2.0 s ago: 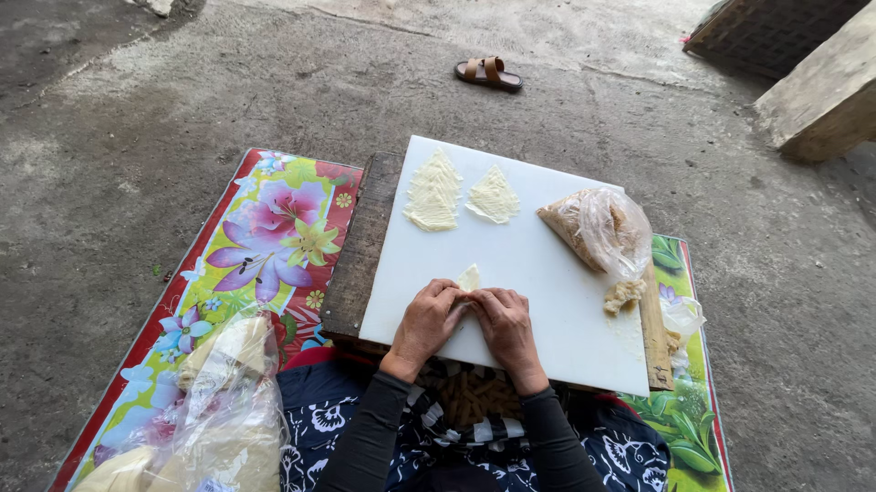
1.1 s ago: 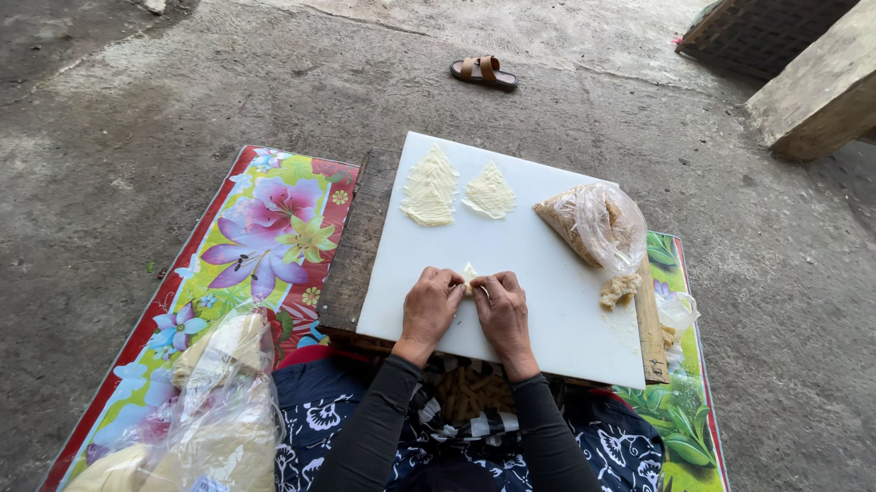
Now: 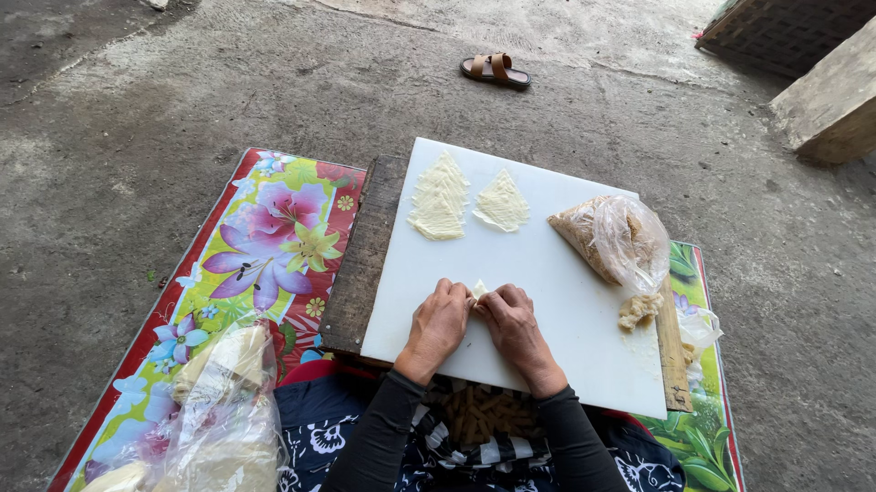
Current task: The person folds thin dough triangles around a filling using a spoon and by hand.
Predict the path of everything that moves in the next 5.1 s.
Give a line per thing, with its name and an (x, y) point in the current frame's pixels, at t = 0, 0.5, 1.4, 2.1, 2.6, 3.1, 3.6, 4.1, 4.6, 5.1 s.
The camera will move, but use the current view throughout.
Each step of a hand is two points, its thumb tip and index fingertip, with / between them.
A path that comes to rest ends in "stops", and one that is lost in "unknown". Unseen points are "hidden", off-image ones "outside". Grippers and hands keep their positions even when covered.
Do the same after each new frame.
small rolled dough wrapper: (478, 294) (476, 293) (478, 281) (479, 277) (490, 351) hidden hidden hidden hidden hidden
stack of thin dough triangles: (439, 208) (439, 208) (439, 208) (439, 208) (439, 208) (439, 208) (439, 208) (444, 211) (448, 206) (484, 251)
left hand: (471, 297)/(463, 298) (469, 299)/(465, 298) (460, 290)/(460, 283) (462, 288)/(459, 284) (448, 281)/(449, 273) (435, 276)/(431, 263) (444, 274)/(434, 259) (431, 215)/(415, 208) (433, 202)/(420, 187) (473, 228)/(464, 218)
right hand: (478, 310)/(479, 304) (478, 308)/(480, 303) (471, 298)/(488, 264) (482, 280)/(485, 266) (495, 354)/(495, 350) (450, 252)/(450, 234) (484, 294)/(488, 265) (581, 336)/(586, 333) stops

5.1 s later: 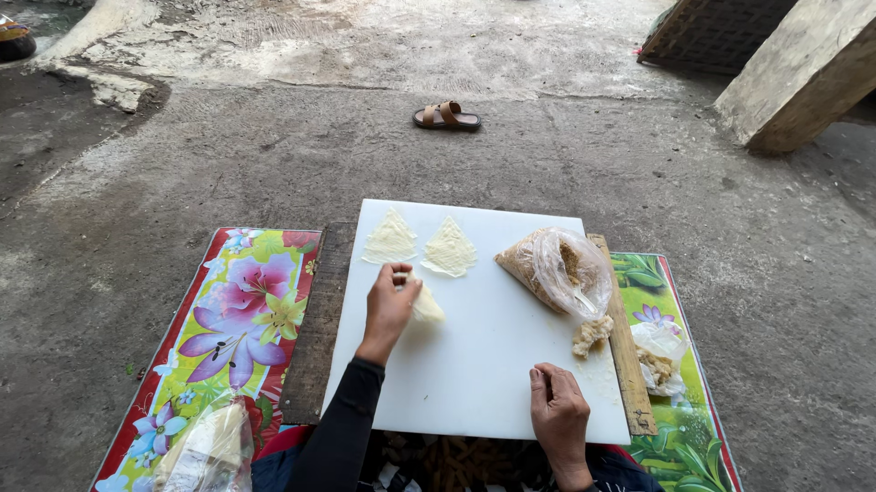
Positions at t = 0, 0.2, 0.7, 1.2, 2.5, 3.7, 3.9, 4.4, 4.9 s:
stack of thin dough triangles: (424, 303) (417, 349) (396, 361) (378, 371) stops
left hand: (416, 281)/(409, 271) (404, 334)/(397, 325) (385, 349)/(373, 341) (377, 347)/(367, 341) (395, 423)/(401, 403) (381, 401)/(376, 390) (372, 394)/(368, 384) (366, 384)/(364, 375) (369, 383)/(365, 377)
right hand: (535, 372)/(539, 369) (533, 372)/(537, 367) (570, 386)/(584, 376) (601, 379)/(622, 366) (549, 432)/(538, 413) (544, 453)/(542, 432) (513, 467)/(525, 432) (394, 401)/(387, 390) (383, 403)/(390, 397)

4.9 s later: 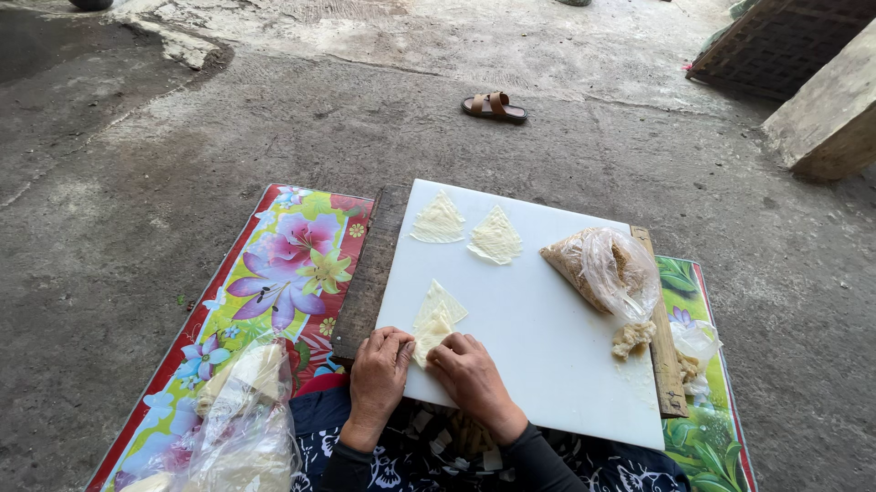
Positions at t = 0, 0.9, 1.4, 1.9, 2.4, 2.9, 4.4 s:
thin dough triangle: (431, 342) (520, 324) (512, 351) (512, 352) (501, 357) stops
small spoon: hidden hidden hidden hidden (625, 281) (647, 286) (515, 356)
left hand: (413, 345)/(409, 339) (465, 352)/(461, 339) (498, 361)/(495, 354) (499, 361)/(494, 352) (490, 355)/(486, 342) (491, 354)/(485, 344) (477, 361)/(475, 352)
right hand: (427, 364)/(433, 360) (523, 334)/(526, 332) (524, 362)/(525, 347) (625, 301)/(636, 300) (633, 295)/(632, 288) (676, 294)/(670, 287) (537, 364)/(531, 355)

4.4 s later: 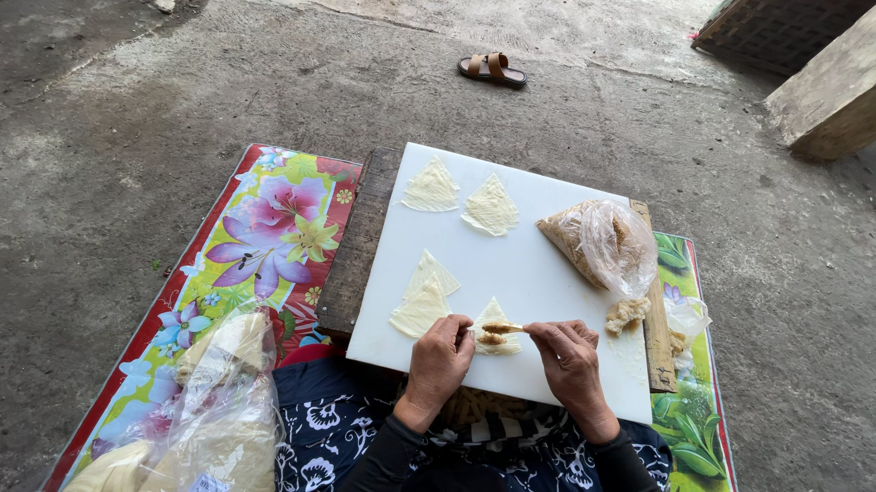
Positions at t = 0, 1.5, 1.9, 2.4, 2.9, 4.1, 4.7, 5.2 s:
left hand: (471, 331)/(469, 323) (483, 340)/(483, 328) (490, 345)/(490, 330) (489, 348)/(491, 338) (488, 350)/(492, 340) (489, 347)/(488, 330) (493, 359)/(492, 335) (490, 340)/(488, 331)
right hand: (531, 336)/(526, 327) (528, 360)/(534, 343) (521, 358)/(524, 348) (519, 357)/(527, 348) (519, 354)/(521, 349) (505, 350)/(507, 333) (503, 356)/(499, 337) (503, 337)/(503, 325)

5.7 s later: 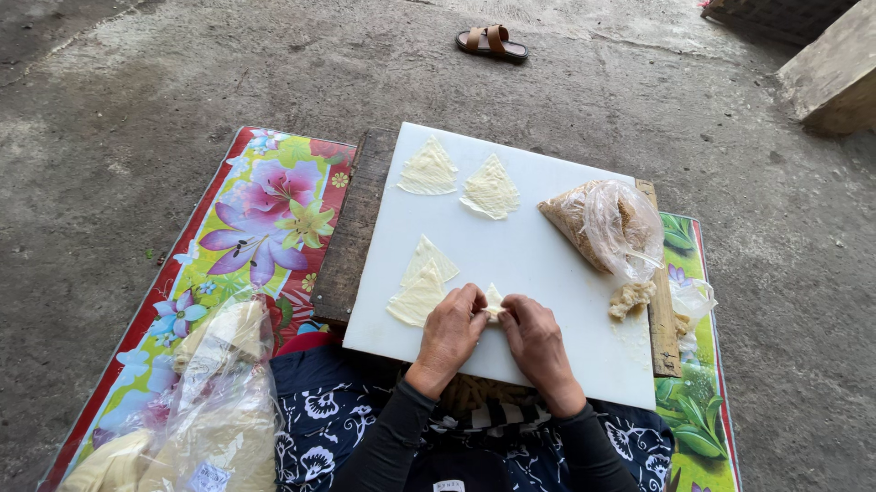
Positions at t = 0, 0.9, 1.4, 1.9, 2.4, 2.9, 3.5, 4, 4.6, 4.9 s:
thin dough triangle: (493, 306) (491, 298) (492, 293) (489, 291) (487, 275) (489, 275) hidden hidden hidden hidden
thin dough triangle: hidden hidden hidden hidden hidden hidden (431, 300) (434, 296) (509, 284) (500, 294)
left hand: (489, 311)/(482, 304) (487, 312)/(482, 302) (485, 304)/(479, 300) (484, 294)/(476, 293) (472, 288)/(473, 281) (402, 300)/(387, 290) (413, 302)/(402, 303) (423, 290)/(420, 291) (469, 300)/(471, 295) (474, 294)/(474, 290)
right hand: (502, 314)/(504, 303) (494, 317)/(497, 313) (492, 311)/(495, 305) (503, 314)/(495, 293) (480, 283)/(496, 248) (490, 280)/(493, 269) (467, 374)/(465, 348) (449, 296)/(452, 294) (514, 304)/(517, 300) (509, 314)/(512, 310)

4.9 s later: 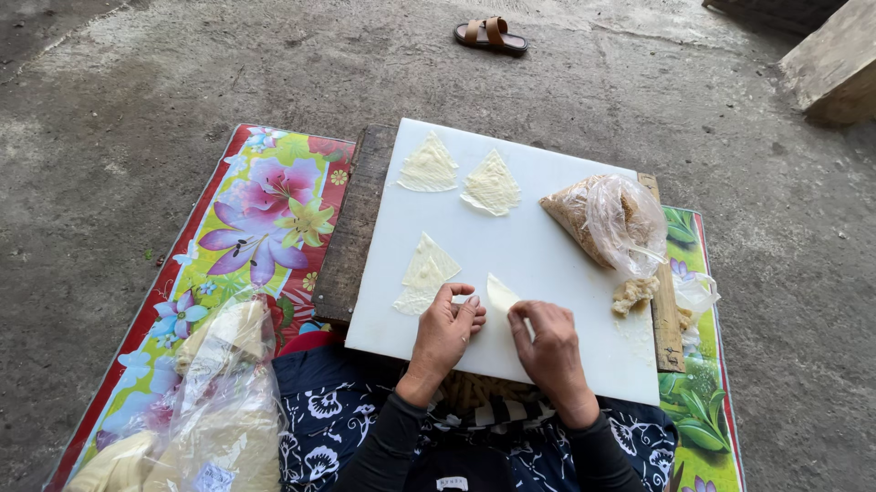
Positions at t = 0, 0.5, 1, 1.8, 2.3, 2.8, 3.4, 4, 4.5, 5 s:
thin dough triangle: (502, 297) (495, 315) stops
small spoon: hidden hidden hidden (650, 261) (516, 315) (509, 320) (545, 297) hidden hidden hidden
left hand: (475, 297)/(475, 292) (480, 316)/(476, 303) (482, 321)/(475, 304) (474, 316)/(471, 304) (466, 316)/(463, 303) (463, 314)/(462, 304) (462, 312)/(461, 303) (457, 315)/(465, 306) (470, 321)/(470, 300) (480, 324)/(473, 302)
right hand: (512, 316)/(515, 312) (569, 298)/(570, 291) (641, 248)/(646, 247) (668, 268)/(664, 264) (541, 320)/(536, 315) (536, 328)/(529, 319) (568, 306)/(568, 300) (586, 287)/(593, 276) (522, 340)/(523, 331) (522, 339)/(526, 330)

